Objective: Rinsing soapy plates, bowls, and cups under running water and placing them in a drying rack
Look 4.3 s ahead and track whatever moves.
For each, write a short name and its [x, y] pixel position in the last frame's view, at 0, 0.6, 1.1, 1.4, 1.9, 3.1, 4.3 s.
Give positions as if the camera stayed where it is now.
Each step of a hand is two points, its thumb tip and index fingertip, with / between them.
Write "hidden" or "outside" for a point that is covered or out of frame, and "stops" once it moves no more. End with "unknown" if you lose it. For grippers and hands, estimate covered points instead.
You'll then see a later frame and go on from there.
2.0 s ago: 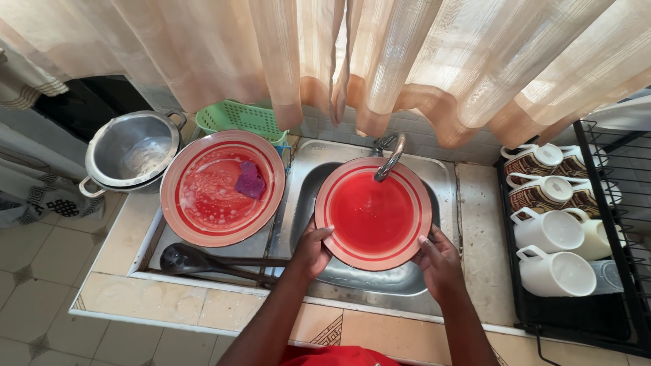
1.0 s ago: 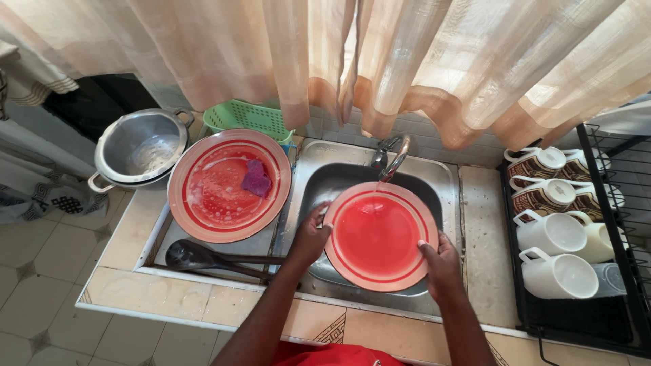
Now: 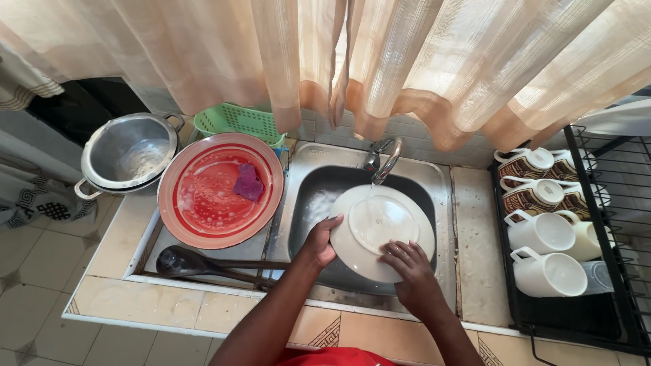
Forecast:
red plate with white underside: [382, 232] [380, 227] [375, 221] [372, 218] [373, 215] [348, 213] [378, 205]
left hand: [342, 217]/[352, 211] [342, 218]/[346, 213] [339, 214]/[344, 208] [338, 211]/[342, 205] [338, 212]/[341, 204] [315, 210]/[316, 202] [408, 225]/[397, 188]
right hand: [407, 281]/[381, 260] [375, 187]/[383, 175] [367, 173]/[373, 173] [339, 193]/[338, 173] [351, 179]/[356, 165] [388, 202]/[383, 202] [417, 203]/[415, 204]

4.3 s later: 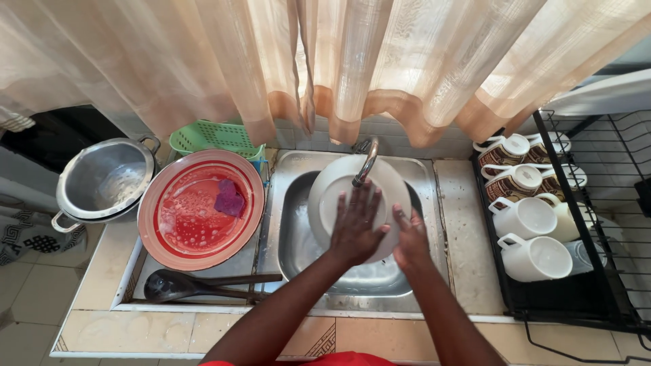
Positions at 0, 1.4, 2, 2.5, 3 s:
red plate with white underside: [359, 208] [352, 234] [343, 227] [337, 210] [344, 223]
left hand: [390, 226]/[376, 190] [322, 210]/[324, 210] [305, 214]/[310, 213] [294, 206]/[301, 203] [301, 213]/[310, 213]
right hand: [397, 203]/[396, 204] [351, 185]/[356, 182] [336, 193]/[347, 179] [362, 254]/[376, 200] [374, 224]/[361, 215]

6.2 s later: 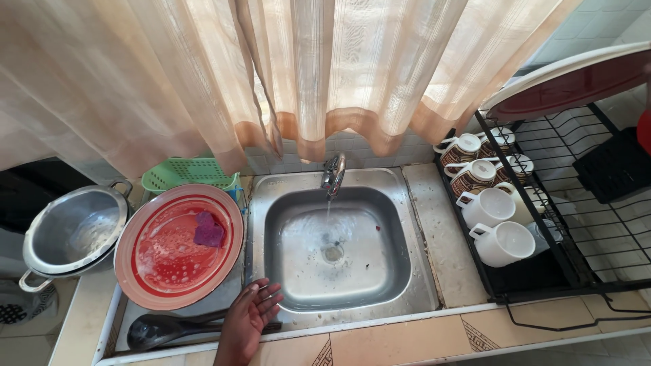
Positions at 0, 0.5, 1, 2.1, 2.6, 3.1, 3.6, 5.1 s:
red plate with white underside: [179, 246] [179, 246] [188, 247] [252, 259] [338, 263] [356, 250] [359, 240] [369, 243]
purple scouring pad: [209, 231] [209, 231] [209, 231] [275, 254] [143, 352] outside outside outside
left hand: [253, 288]/[266, 281] [248, 299]/[260, 292] [158, 306]/[138, 304] [279, 274]/[271, 243] [153, 355]/[142, 348] outside [257, 315]/[258, 308] [314, 279]/[317, 273]

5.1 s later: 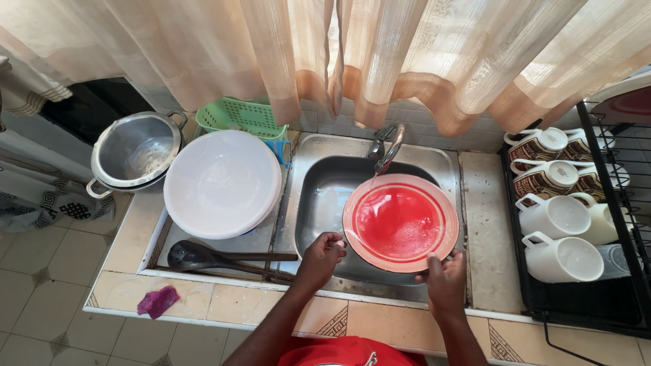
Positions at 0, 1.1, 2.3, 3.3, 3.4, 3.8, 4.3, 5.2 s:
red plate with white underside: [401, 223] [372, 198] [362, 209] [386, 203] [394, 209] [401, 224] [397, 223] [377, 218]
left hand: [339, 245]/[344, 240] [321, 238]/[332, 234] [329, 226]/[321, 206] [355, 220]/[333, 204] [369, 219]/[342, 198] [360, 182]/[380, 184] [362, 198]/[375, 196] [339, 210]/[349, 205]
right hand: [431, 255]/[443, 247] [409, 230]/[414, 219] [402, 232]/[402, 221] [414, 218]/[422, 199] [424, 220]/[430, 200] [431, 237]/[431, 212] [427, 266]/[402, 242] [375, 265]/[373, 234]

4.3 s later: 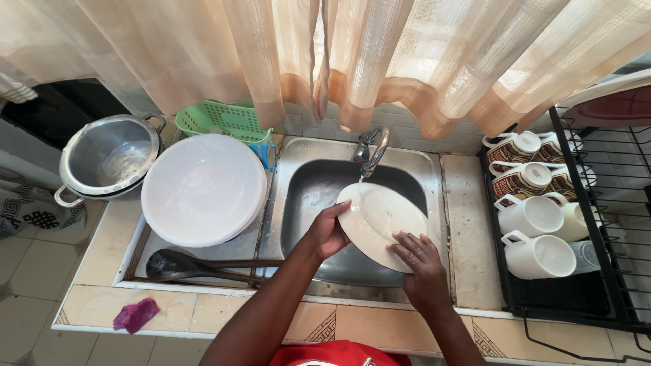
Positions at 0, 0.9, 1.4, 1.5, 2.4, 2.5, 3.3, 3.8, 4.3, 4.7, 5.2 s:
red plate with white underside: [384, 227] [365, 222] [342, 224] [340, 221] [337, 219] [336, 221] [355, 203] [372, 198] [388, 203] [363, 210] [338, 208]
left hand: [350, 203]/[363, 200] [327, 215]/[337, 209] [305, 222]/[312, 217] [303, 221]/[310, 217] [296, 224]/[303, 217] [293, 224]/[300, 217] [307, 193]/[315, 190] [325, 183]/[332, 180] [334, 192]/[341, 190] [321, 196]/[329, 197] [328, 212]/[318, 205]
right hand: [415, 268]/[390, 246] [364, 269]/[362, 238] [349, 262]/[343, 239] [339, 262]/[333, 239] [346, 176]/[346, 176] [352, 173]/[356, 184] [400, 195]/[392, 187] [418, 194]/[411, 185] [440, 199]/[431, 192] [411, 199]/[403, 191] [385, 185]/[371, 184]

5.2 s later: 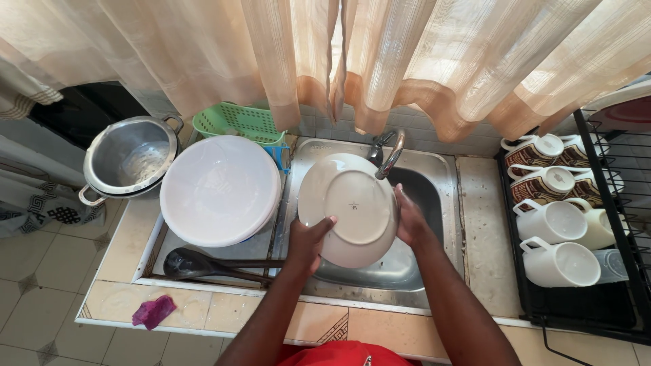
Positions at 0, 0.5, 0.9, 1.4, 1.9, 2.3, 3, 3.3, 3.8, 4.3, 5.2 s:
red plate with white underside: [348, 210] [348, 209] [367, 225] [361, 218] [372, 208] [402, 204] [385, 232] [360, 222] [348, 220] [361, 233] hidden
left hand: [339, 215]/[329, 208] [345, 215]/[330, 208] [350, 224]/[343, 215] [349, 222]/[335, 206] [343, 208]/[344, 199] [355, 182]/[366, 192] [343, 207]/[357, 206] [321, 211]/[333, 208] [312, 214]/[318, 212] [331, 224]/[337, 225] [361, 253]/[369, 260]
right hand: [396, 188]/[381, 186] [371, 206]/[383, 190] [369, 188]/[385, 177] [353, 172]/[362, 172] [395, 202]/[421, 186] [417, 200]/[455, 186] [407, 209]/[421, 192] [390, 224]/[400, 194] [372, 277]/[380, 214] [411, 250]/[384, 230] unknown

